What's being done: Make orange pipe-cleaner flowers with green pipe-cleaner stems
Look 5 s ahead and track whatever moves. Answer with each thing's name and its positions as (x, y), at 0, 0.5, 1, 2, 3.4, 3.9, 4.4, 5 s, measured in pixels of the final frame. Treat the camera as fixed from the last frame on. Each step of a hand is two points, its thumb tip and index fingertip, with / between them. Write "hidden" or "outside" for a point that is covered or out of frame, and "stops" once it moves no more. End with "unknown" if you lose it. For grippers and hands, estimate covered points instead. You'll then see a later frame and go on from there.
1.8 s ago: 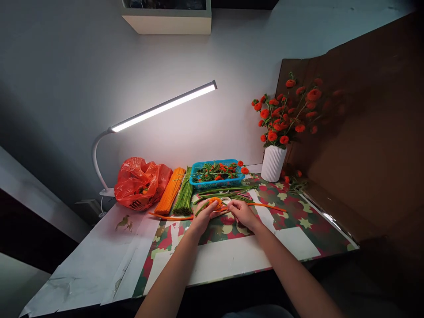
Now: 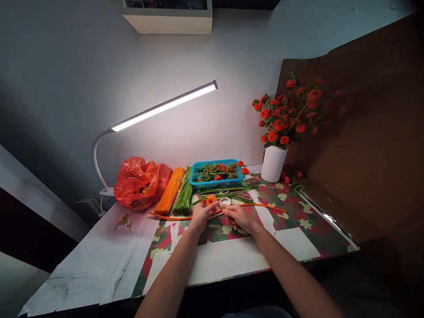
orange pipe-cleaner flower with green stem: (211, 201) (214, 205) (220, 208) stops
left hand: (220, 203)/(215, 203) (210, 195)/(216, 198) (216, 200)/(218, 207) (209, 195)/(208, 203) (224, 212)/(222, 208) (225, 208)/(222, 206) (225, 211)/(224, 210) (221, 205)/(222, 206)

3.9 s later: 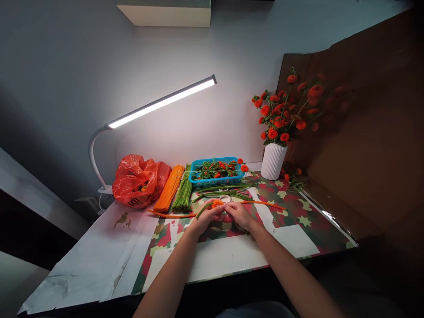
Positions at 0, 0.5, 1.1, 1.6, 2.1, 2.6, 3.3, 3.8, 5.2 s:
left hand: (224, 206)/(222, 204) (224, 209)/(224, 207) (220, 202)/(222, 204) (218, 200)/(218, 201) (218, 201)/(218, 202) (210, 193)/(206, 205) (208, 193)/(204, 203) (219, 201)/(220, 200) (215, 199)/(214, 200)

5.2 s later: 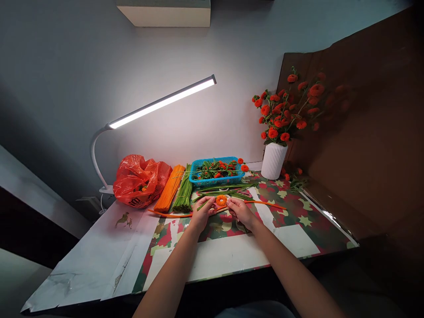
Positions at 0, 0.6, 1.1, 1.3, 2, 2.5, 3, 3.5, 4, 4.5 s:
orange pipe-cleaner flower with green stem: (221, 201) (217, 202) (217, 202) (218, 202) (218, 204) (219, 202) (215, 203) (214, 203) stops
left hand: (215, 198)/(214, 200) (221, 202)/(222, 202) (220, 201)/(220, 202) (221, 202)/(221, 205) (212, 195)/(210, 206) (218, 198)/(220, 200) (221, 202)/(221, 205) (218, 200)/(218, 204) (224, 204)/(222, 197) (218, 207)/(217, 204)
right hand: (225, 201)/(230, 208) (223, 204)/(227, 212) (225, 204)/(231, 212) (227, 205)/(234, 211) (222, 205)/(227, 213) (223, 203)/(226, 212) (219, 208)/(226, 214) (221, 208)/(229, 214) (223, 205)/(226, 212) (222, 210)/(230, 215)

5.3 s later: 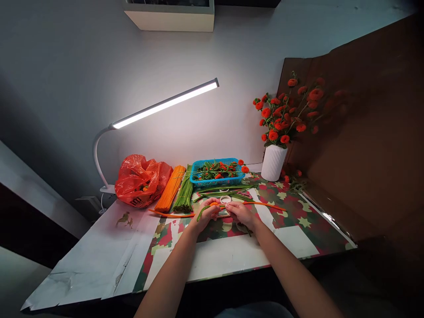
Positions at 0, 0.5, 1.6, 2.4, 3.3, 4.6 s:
left hand: (221, 207)/(220, 204) (221, 204)/(221, 209) (211, 193)/(212, 202) (227, 212)/(224, 199) (227, 213)/(224, 210) (219, 201)/(219, 200)

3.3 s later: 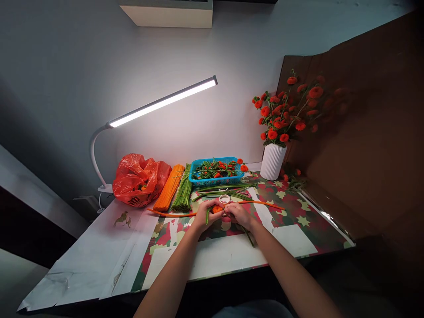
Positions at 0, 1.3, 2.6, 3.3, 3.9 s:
orange pipe-cleaner flower with green stem: (217, 209) (221, 202) stops
left hand: (226, 212)/(223, 210) (217, 200)/(218, 199) (215, 200)/(214, 201) (216, 200)/(219, 201) (218, 202)/(219, 202)
right hand: (225, 210)/(231, 215) (225, 201)/(225, 207) stops

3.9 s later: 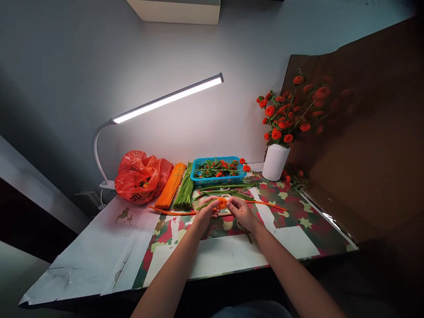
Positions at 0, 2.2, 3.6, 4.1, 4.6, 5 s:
right hand: (227, 202)/(227, 209) (223, 210)/(221, 211) (226, 203)/(227, 200) (233, 199)/(242, 186) (225, 202)/(224, 203) (229, 197)/(228, 200)

